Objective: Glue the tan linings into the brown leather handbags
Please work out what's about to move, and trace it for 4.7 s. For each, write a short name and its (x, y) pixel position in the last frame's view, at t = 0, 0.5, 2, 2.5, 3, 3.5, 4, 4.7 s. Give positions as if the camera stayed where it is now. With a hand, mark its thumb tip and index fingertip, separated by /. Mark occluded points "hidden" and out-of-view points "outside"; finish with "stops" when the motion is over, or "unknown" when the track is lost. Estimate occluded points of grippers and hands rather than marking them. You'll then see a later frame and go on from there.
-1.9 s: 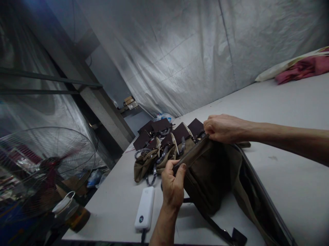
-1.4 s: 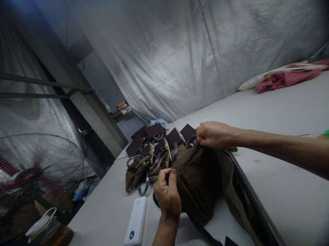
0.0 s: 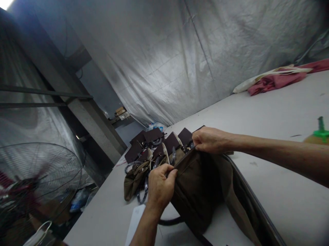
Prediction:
brown leather handbag with tan lining: (215, 190) (215, 187) (225, 190) (219, 177) (221, 176) (219, 174) (218, 174) (218, 178)
left hand: (175, 170)/(177, 175) (186, 159)/(185, 162) (193, 150)/(193, 150) (173, 159)/(173, 156) (188, 150)/(188, 146) (187, 145)/(186, 148) stops
right hand: (200, 146)/(201, 149) (201, 144)/(202, 147) (196, 151)/(192, 144) (228, 126)/(228, 134) (245, 145)/(235, 140) (233, 140)/(231, 137) (228, 137)/(226, 140) (198, 139)/(203, 145)

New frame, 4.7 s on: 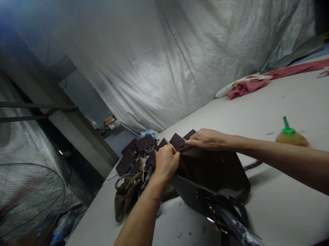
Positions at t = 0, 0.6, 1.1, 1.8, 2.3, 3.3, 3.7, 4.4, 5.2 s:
brown leather handbag with tan lining: (208, 184) (211, 191) (211, 191) (210, 192) (211, 194) (204, 168) (192, 179) (210, 214) (208, 215)
left hand: (177, 153)/(177, 156) (178, 169)/(174, 161) (179, 159)/(177, 161) (177, 158)/(177, 159) (172, 161)/(173, 162) (181, 225)/(169, 194) (159, 219)/(162, 207) (163, 220)/(158, 191) (160, 201)/(161, 189)
right hand: (186, 146)/(192, 150) (193, 150)/(191, 152) (194, 152)/(188, 153) (182, 152)/(184, 155) (175, 158)/(173, 160) unknown

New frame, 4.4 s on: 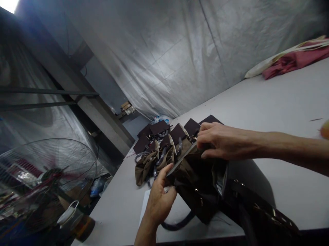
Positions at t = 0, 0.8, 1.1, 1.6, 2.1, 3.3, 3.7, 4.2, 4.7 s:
brown leather handbag with tan lining: (224, 184) (221, 185) (221, 182) (225, 183) (226, 183) (230, 181) (231, 180) (227, 176) (227, 177)
left hand: (179, 184)/(174, 164) (176, 171)/(177, 163) (181, 169)/(180, 165) (181, 168)/(185, 168) (182, 168)/(185, 171) (197, 155)/(197, 155) (196, 155)/(198, 158) (203, 142)/(203, 144) (201, 143)/(202, 144)
right hand: (202, 155)/(203, 153) (201, 144)/(204, 148) (203, 143)/(206, 147) (205, 141)/(206, 143) (206, 140)/(203, 145) (214, 133)/(210, 137) (213, 133)/(210, 136) (212, 120)/(209, 121) (214, 131)/(216, 132)

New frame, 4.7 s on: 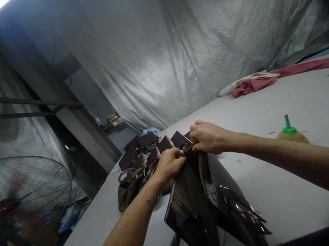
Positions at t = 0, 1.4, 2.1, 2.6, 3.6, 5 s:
brown leather handbag with tan lining: (210, 195) (209, 199) (207, 199) (200, 183) (207, 185) (200, 185)
left hand: (185, 159)/(185, 160) (188, 160)/(191, 154) (191, 155)/(185, 158) (164, 163)/(163, 165) (180, 157)/(179, 158) (171, 160)/(168, 156)
right hand: (195, 147)/(197, 147) (195, 148)/(197, 150) (190, 150)/(193, 152) (204, 158)/(198, 149) (200, 152)/(197, 150) (188, 145)/(192, 150)

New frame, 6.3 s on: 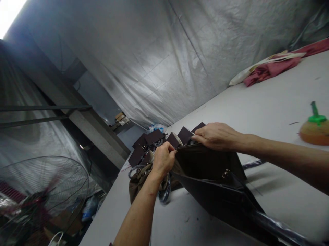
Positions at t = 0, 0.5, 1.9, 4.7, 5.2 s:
brown leather handbag with tan lining: (212, 183) (211, 182) (214, 176) hidden hidden
brown leather handbag with tan lining: (186, 135) (186, 135) (186, 135) (186, 135) (200, 140)
left hand: (175, 151)/(174, 153) (181, 165)/(174, 155) (180, 151)/(180, 152) (210, 167)/(210, 170) (217, 141)/(210, 138)
right hand: (191, 138)/(200, 143) (184, 147)/(187, 151) (184, 148)/(186, 149) (278, 181)/(279, 188) (273, 179)/(293, 190)

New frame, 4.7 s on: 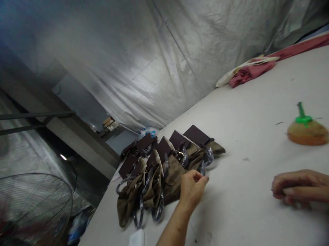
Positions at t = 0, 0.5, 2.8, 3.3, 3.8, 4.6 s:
brown leather handbag with tan lining: (188, 152) (190, 150) (232, 232) (226, 210) (211, 220) (209, 228)
left hand: (206, 177)/(205, 181) (211, 145)/(203, 142) outside outside outside/(179, 226) (179, 240)/(181, 213)
right hand: (279, 192)/(279, 199) (274, 190)/(296, 203) unknown

